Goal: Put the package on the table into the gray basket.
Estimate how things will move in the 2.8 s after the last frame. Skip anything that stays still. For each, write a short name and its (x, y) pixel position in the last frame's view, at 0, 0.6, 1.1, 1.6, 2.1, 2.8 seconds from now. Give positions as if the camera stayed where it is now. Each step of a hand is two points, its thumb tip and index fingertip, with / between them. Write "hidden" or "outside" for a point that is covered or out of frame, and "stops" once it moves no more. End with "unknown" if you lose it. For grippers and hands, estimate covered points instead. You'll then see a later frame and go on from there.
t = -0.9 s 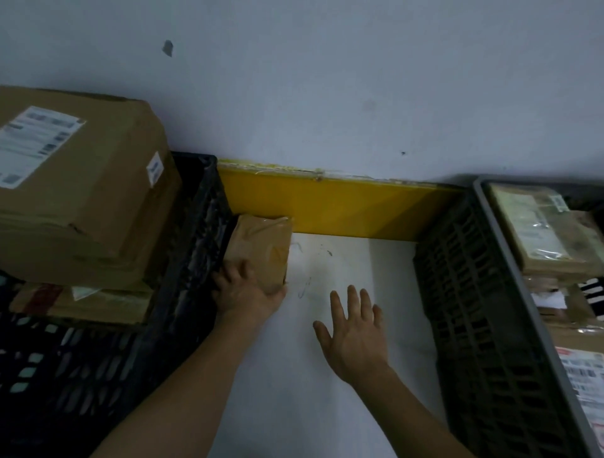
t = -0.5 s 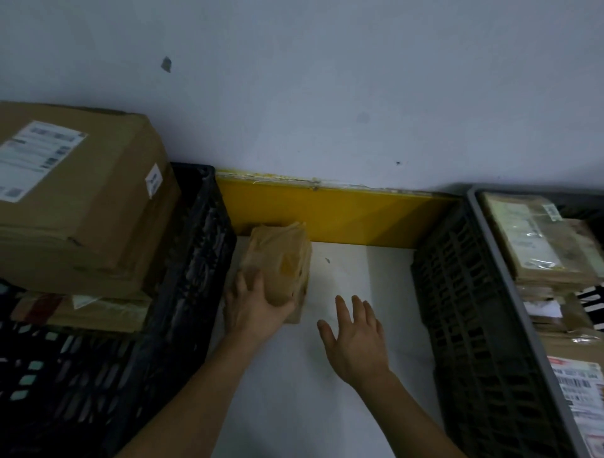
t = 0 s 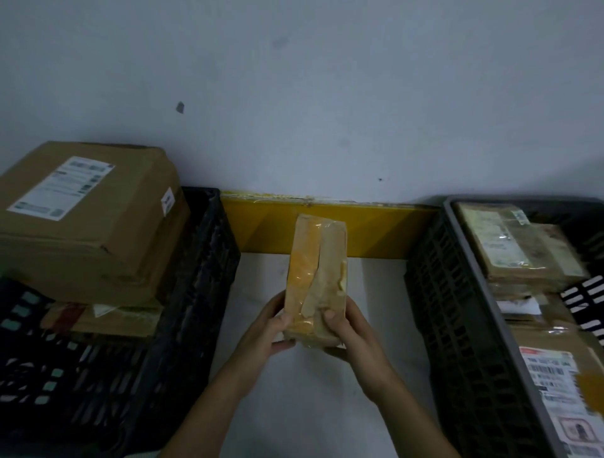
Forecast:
small brown taped package with white shipping label: (316, 280) (331, 278) (341, 281) (539, 327) outside outside
left hand: (293, 312)/(297, 292) (320, 300)/(306, 260) (312, 295)/(310, 268) (471, 319)/(467, 284) (588, 379)/(529, 320) (582, 401)/(523, 336)
right hand: (327, 313)/(327, 292) (330, 336)/(360, 292) (370, 320)/(377, 287) (603, 386)/(589, 336) outside outside

